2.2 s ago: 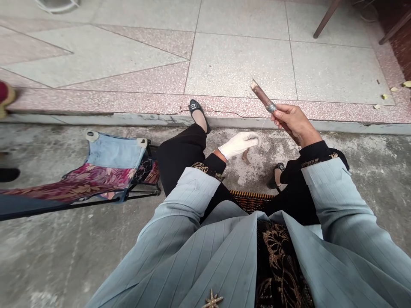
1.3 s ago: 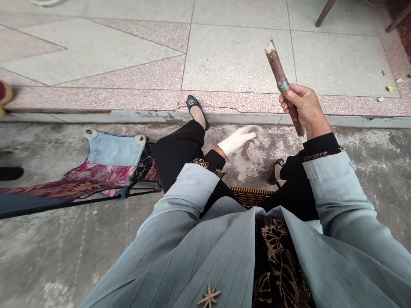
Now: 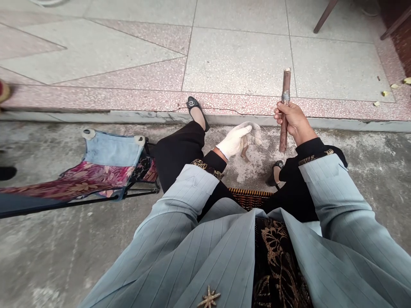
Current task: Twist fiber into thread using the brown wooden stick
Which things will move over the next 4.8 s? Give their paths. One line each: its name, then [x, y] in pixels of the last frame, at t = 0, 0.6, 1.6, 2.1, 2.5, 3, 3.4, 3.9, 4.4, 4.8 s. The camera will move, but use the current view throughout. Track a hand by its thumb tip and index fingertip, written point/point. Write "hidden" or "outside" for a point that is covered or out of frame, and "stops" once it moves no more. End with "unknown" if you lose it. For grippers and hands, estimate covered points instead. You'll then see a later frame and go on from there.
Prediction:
brown wooden stick wound with thread: [284, 109] [289, 104] [277, 112] [267, 124] [264, 126] [266, 125] [268, 128] [269, 129] [271, 124] [273, 127]
left hand: [254, 127]/[257, 130] [252, 130]/[258, 130] [257, 132]/[257, 125] [251, 125]/[250, 125] [254, 127]/[250, 127] [255, 130]/[253, 127] [257, 133]/[256, 129] [259, 132]/[256, 118] [252, 125]/[256, 123] [259, 138]/[261, 138]
right hand: [273, 103]/[278, 106] [277, 97]/[283, 103] [269, 117]/[272, 116] [258, 131]/[260, 129] [255, 133]/[257, 133] [255, 130]/[258, 131] [256, 132]/[260, 132] [256, 132]/[261, 131] [260, 131]/[262, 129] [264, 135]/[266, 133]

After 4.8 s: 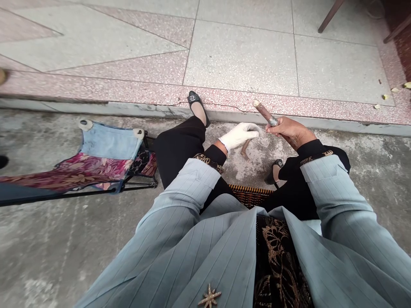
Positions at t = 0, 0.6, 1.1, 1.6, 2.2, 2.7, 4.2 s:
brown wooden stick wound with thread: [275, 125] [274, 125] [274, 123] [274, 123] [275, 130] [279, 128] [289, 122]
left hand: [260, 135]/[262, 135] [261, 134]/[262, 136] [262, 137]/[267, 141] [264, 138]/[267, 142] [265, 137]/[264, 137] [259, 125]/[260, 127] [256, 125]/[249, 126]
right hand: [266, 132]/[267, 131] [265, 134]/[267, 131] [266, 134]/[266, 132] [266, 135]/[265, 133] [267, 140]/[268, 137] [268, 130]/[275, 127] [279, 114]/[284, 117]

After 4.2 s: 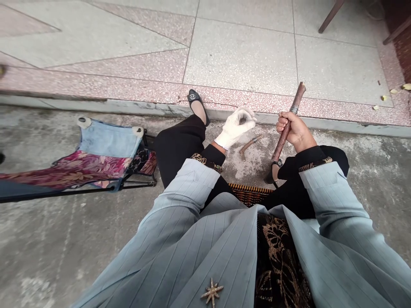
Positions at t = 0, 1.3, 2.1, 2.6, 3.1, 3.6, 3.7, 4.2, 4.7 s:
brown wooden stick wound with thread: [289, 121] [272, 123] [267, 129] [272, 128] [274, 130] [272, 127] [271, 127] [271, 126] [279, 120]
left hand: [257, 124]/[249, 125] [254, 124]/[255, 124] [252, 133]/[253, 132] [255, 131]/[257, 133] [259, 135]/[259, 135] [256, 123]/[255, 125] [256, 123]/[255, 125] [255, 127]/[255, 127] [255, 132]/[257, 132]
right hand: [280, 113]/[284, 117] [260, 126]/[261, 126] [262, 131]/[257, 128] [262, 134]/[263, 134] [263, 135]/[265, 134] [259, 128]/[262, 128] [258, 127]/[262, 127] [259, 126]/[261, 127] [269, 123]/[270, 124]

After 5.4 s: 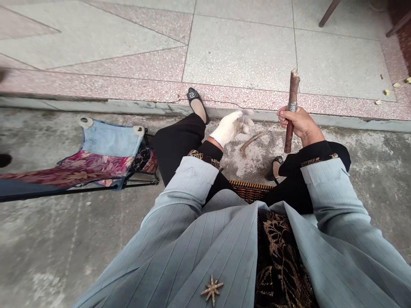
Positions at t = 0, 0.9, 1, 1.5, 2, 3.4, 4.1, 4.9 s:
brown wooden stick wound with thread: [292, 111] [294, 112] [296, 111] [299, 108] [307, 106] [322, 103] [288, 109] [297, 103]
left hand: [244, 111]/[252, 115] [238, 112]/[238, 110] [237, 111]/[238, 111] [238, 113]/[241, 112] [247, 118]/[250, 118] [232, 117]/[226, 122] unknown
right hand: [278, 114]/[281, 114] [283, 107]/[287, 109] [284, 105]/[288, 108] [287, 99]/[292, 105] [297, 93]/[300, 101] [302, 101]/[307, 108] [276, 112]/[279, 111] [287, 89]/[293, 97]

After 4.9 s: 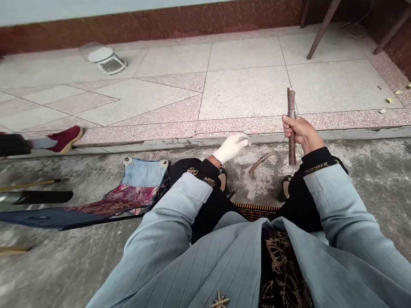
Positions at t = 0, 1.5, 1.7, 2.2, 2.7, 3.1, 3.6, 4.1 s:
brown wooden stick wound with thread: [292, 125] [286, 141] [275, 151] [286, 128] [279, 114] [284, 136] [274, 114] [285, 147]
left hand: [248, 142]/[250, 146] [260, 147]/[259, 151] [262, 145]/[261, 149] [262, 142]/[262, 149] [250, 124]/[250, 132] [261, 144]/[260, 148] [258, 135]/[258, 142] [263, 142]/[260, 150]
right hand: [280, 116]/[287, 121] [275, 147]/[273, 148] [275, 156]/[268, 156] [277, 131]/[276, 129] [279, 121]/[274, 119] [275, 139]/[274, 138] [272, 118]/[267, 113] [280, 150]/[275, 150]

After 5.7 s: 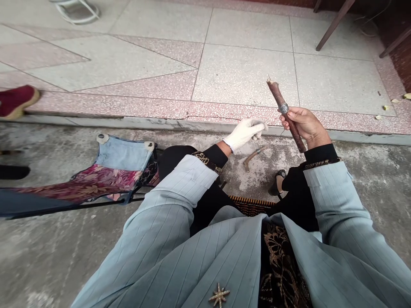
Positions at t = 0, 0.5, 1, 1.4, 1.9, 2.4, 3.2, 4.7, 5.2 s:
brown wooden stick wound with thread: [286, 114] [279, 129] [280, 148] [279, 133] [280, 129] [288, 144] [284, 126] [281, 151] [295, 113]
left hand: [266, 127]/[268, 132] [263, 134]/[261, 136] [267, 146]/[268, 148] [266, 135]/[267, 138] [267, 141]/[266, 146] [259, 140]/[260, 141] [263, 144]/[264, 147] [260, 144]/[259, 147] [262, 136]/[261, 143]
right hand: [287, 114]/[282, 115] [274, 129]/[273, 130] [277, 153]/[270, 154] [279, 136]/[270, 133] [276, 128]/[271, 121] [280, 148]/[274, 149] [278, 126]/[276, 120] [275, 155]/[269, 155] [290, 112]/[287, 109]

